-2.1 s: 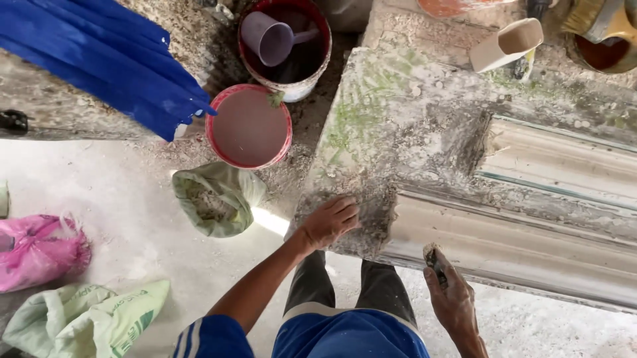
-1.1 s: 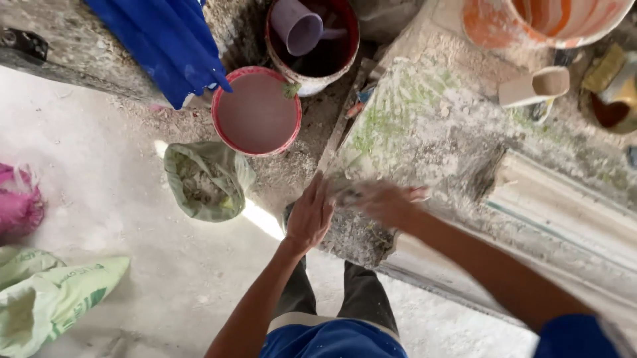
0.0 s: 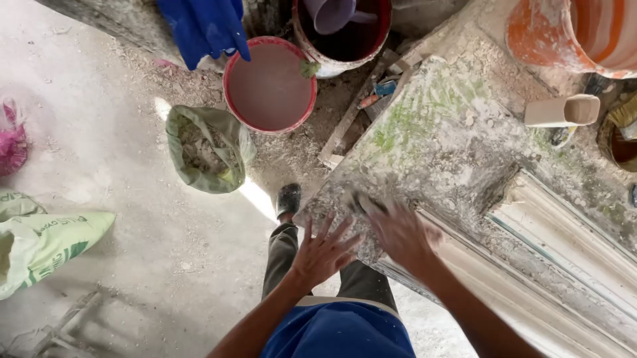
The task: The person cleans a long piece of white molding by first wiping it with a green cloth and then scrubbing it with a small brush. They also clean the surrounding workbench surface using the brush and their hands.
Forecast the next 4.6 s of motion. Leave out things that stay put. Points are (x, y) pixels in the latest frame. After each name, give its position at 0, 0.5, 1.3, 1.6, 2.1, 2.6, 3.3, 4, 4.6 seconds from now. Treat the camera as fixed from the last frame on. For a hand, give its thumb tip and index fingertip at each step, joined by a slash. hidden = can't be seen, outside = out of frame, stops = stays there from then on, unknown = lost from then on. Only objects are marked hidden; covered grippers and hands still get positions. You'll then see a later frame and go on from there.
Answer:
small metal scraper with reddish handle: (388, 218) (318, 221) (334, 200) (344, 166) (381, 306) (402, 322) (424, 295) (465, 328) outside
left hand: (348, 247)/(352, 221) (274, 171)/(299, 173) (279, 171)/(302, 174) (280, 174)/(301, 178) (216, 165)/(214, 174) (416, 217)/(426, 185) (461, 268)/(485, 247) (520, 320)/(541, 300) outside/(567, 356)
right hand: (365, 219)/(358, 197) (305, 228)/(301, 207) (337, 216)/(331, 198) (336, 179)/(342, 171) (366, 299)/(376, 279) (434, 316)/(433, 308) (446, 290)/(440, 291) (476, 324)/(480, 329) outside

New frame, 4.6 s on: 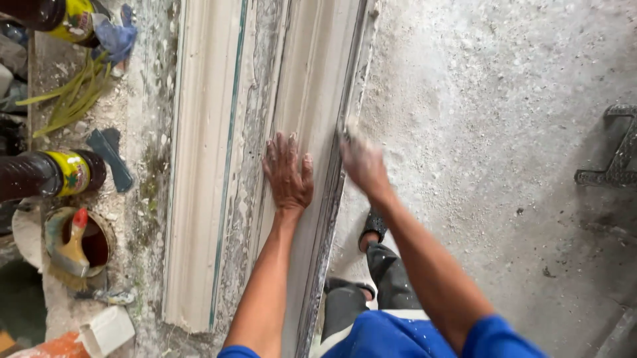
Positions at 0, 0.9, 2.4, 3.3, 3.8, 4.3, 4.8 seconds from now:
small metal scraper with reddish handle: (353, 154) (363, 91) (367, 15) (353, 55) (341, 39) outside outside
left hand: (307, 157)/(291, 134) (309, 142)/(292, 122) (307, 93)/(293, 71) (303, 15)/outside outside outside outside
right hand: (340, 152)/(342, 137) (353, 71)/(350, 77) outside (346, 32)/(345, 26) (336, 27)/(340, 10) outside outside

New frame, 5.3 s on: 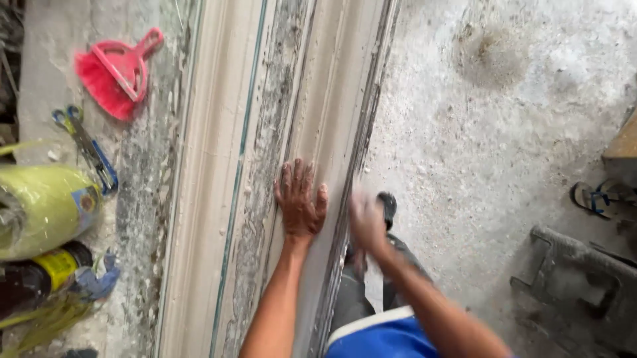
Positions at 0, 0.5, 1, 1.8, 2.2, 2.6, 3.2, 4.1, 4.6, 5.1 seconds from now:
small metal scraper with reddish handle: (357, 227) (355, 310) (361, 198) (386, 229) (404, 151) (344, 236) (357, 155) (390, 49) (389, 24) (385, 31)
left hand: (322, 187)/(308, 164) (321, 188)/(307, 162) (316, 192)/(305, 169) (314, 187)/(302, 165) (314, 190)/(303, 168) (313, 189)/(302, 167) (313, 169)/(299, 150) (352, 15)/(337, 2) (352, 3)/outside outside
right hand: (356, 188)/(354, 191) (351, 268)/(345, 276) (366, 187)/(361, 198) (383, 232)/(379, 227) (404, 157)/(406, 157) (342, 231)/(347, 215) (356, 142)/(360, 132) (391, 29)/(391, 28) (399, 5)/outside (388, 10)/outside

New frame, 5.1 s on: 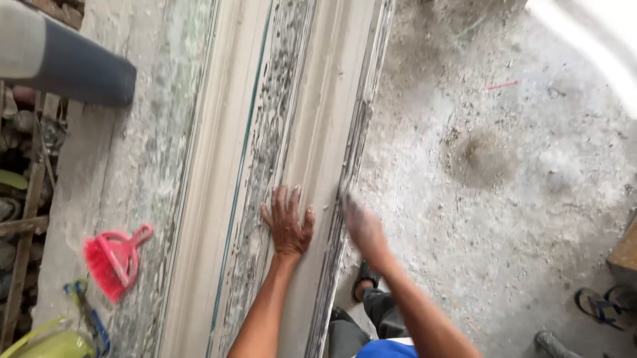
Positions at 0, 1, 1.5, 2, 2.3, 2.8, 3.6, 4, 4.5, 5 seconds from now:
small metal scraper with reddish handle: (351, 217) (375, 129) (382, 69) outside (385, 39) (358, 76) (379, 43) (371, 49) (374, 69) (389, 67)
left hand: (312, 204)/(297, 183) (333, 162)/(318, 140) (334, 137)/(314, 119) (337, 82)/(316, 66) (333, 85)/(312, 66) (334, 86)/(316, 70) (334, 84)/(321, 71) (333, 82)/(319, 69) (338, 85)/(326, 72) (340, 94)/(327, 81)
right hand: (353, 196)/(349, 179) (374, 115)/(375, 102) (383, 56)/(378, 46) outside (375, 17)/(380, 13) (348, 49)/(355, 56) (387, 30)/(378, 43) (379, 39)/(366, 58) (389, 51)/(375, 60) (385, 43)/(378, 58)

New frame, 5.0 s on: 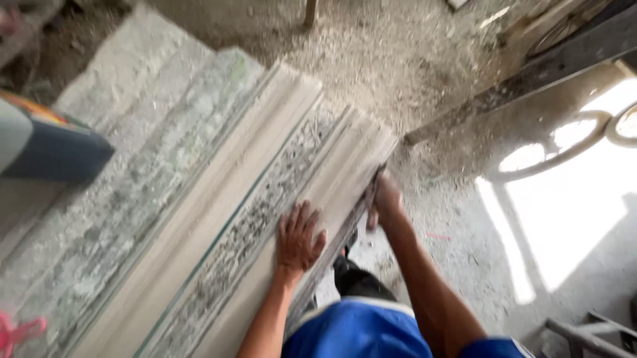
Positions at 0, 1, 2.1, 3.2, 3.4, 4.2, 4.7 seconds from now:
small metal scraper with reddish handle: (376, 199) (385, 190) (401, 161) (338, 260) (347, 225) (371, 230) (399, 204)
left hand: (324, 229)/(317, 206) (330, 227)/(323, 205) (319, 227)/(312, 205) (322, 225)/(319, 206) (319, 226)/(319, 208) (316, 225)/(317, 210) (322, 230)/(323, 218)
right hand: (381, 178)/(371, 184) (386, 175)/(389, 167) (399, 135)/(401, 129) (352, 232)/(344, 238) (360, 215)/(351, 221) (369, 231)/(376, 225) (401, 177)/(394, 188)

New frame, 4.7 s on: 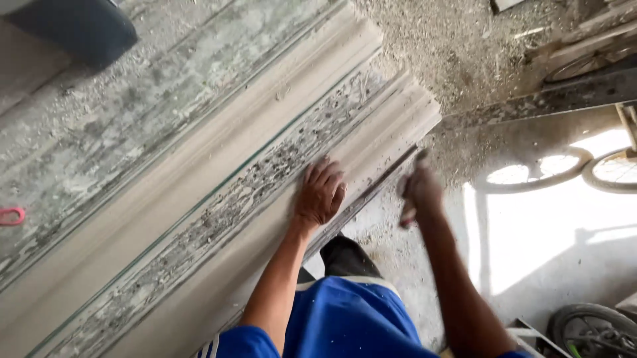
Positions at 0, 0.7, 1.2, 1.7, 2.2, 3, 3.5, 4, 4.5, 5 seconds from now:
small metal scraper with reddish handle: (412, 187) (374, 195) (351, 215) (345, 227) (343, 217) (413, 148) (427, 147) (403, 156) stops
left hand: (343, 188)/(340, 177) (348, 187)/(343, 175) (352, 185)/(347, 173) (351, 183)/(347, 172) (353, 179)/(349, 167) (367, 125)/(359, 124) (372, 120)/(362, 109) (368, 123)/(359, 112) (360, 125)/(341, 106) (372, 120)/(353, 102)
right hand: (426, 163)/(411, 171) (370, 196)/(385, 173) (358, 204)/(368, 185) (370, 199)/(361, 201) (356, 191)/(367, 189) (403, 142)/(396, 141) (414, 138)/(411, 132) (403, 146)/(398, 148) (395, 155)/(392, 144) (398, 150)/(384, 149)

